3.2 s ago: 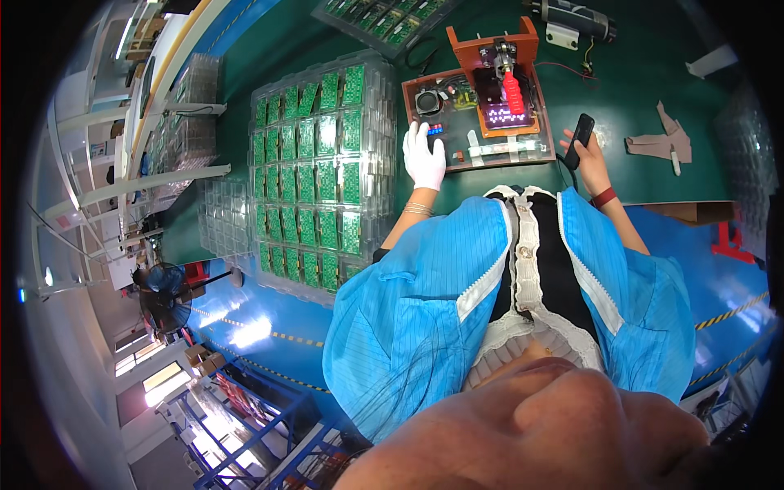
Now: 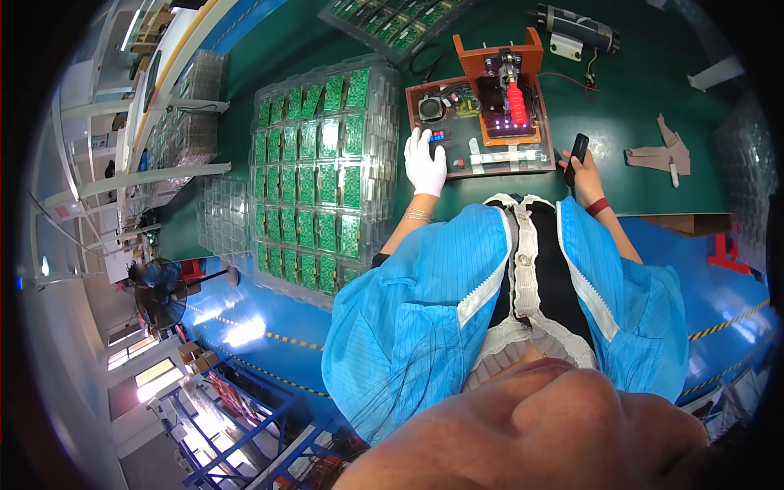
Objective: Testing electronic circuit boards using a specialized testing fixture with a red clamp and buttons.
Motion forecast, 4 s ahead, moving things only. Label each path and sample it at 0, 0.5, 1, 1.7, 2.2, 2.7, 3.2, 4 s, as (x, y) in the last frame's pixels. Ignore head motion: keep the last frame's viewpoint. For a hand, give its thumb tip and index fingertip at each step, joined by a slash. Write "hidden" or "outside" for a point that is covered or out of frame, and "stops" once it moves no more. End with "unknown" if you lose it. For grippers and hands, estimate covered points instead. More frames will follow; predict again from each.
black handheld remote control: hidden hidden (577, 158) (535, 186) (521, 182) stops

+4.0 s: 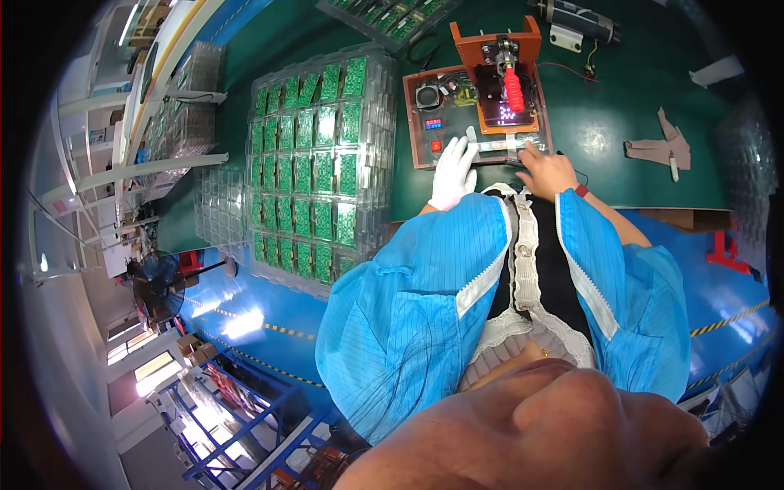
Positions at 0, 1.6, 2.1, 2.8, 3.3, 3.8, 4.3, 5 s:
black handheld remote control: (516, 163) (516, 163) (516, 163) (516, 163) (516, 163) (516, 163) (532, 163) (558, 160)

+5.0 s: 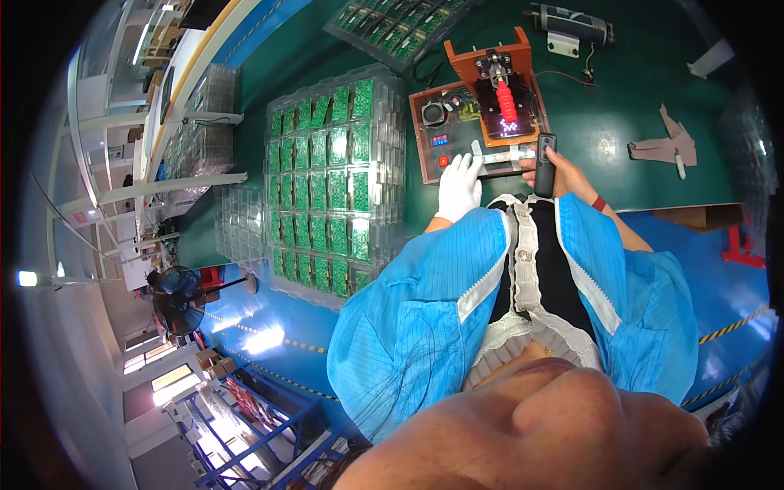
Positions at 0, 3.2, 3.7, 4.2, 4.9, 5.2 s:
black handheld remote control: (545, 164) (546, 165) (546, 165) (546, 165) (567, 153) (585, 156)

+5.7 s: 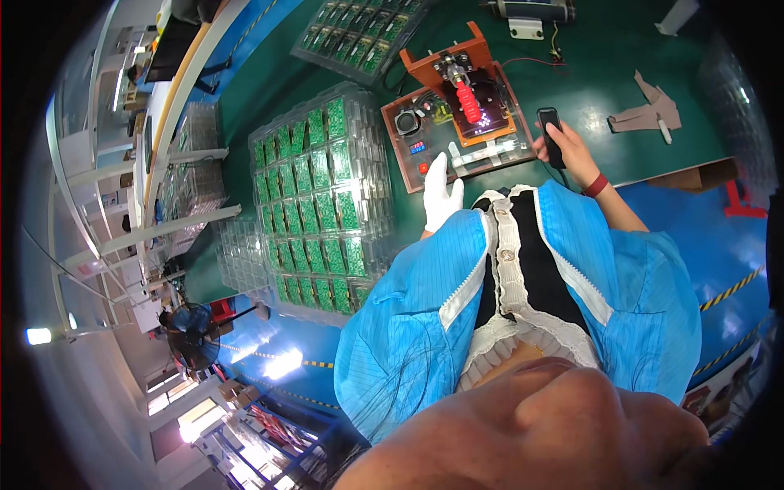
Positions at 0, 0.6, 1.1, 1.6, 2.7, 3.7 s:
black handheld remote control: (552, 137) (554, 136) (542, 135) (532, 138) (539, 152) (579, 130)
left hand: (458, 185)/(444, 158) (459, 185)/(445, 157) (432, 182)/(413, 160) (438, 184)/(420, 162) (432, 184)/(411, 162) (420, 171)/(399, 161)
right hand: (551, 129)/(540, 124) (549, 129)/(541, 127) (541, 149)/(536, 125) (535, 150)/(525, 127) (540, 165)/(531, 144) (568, 125)/(570, 116)

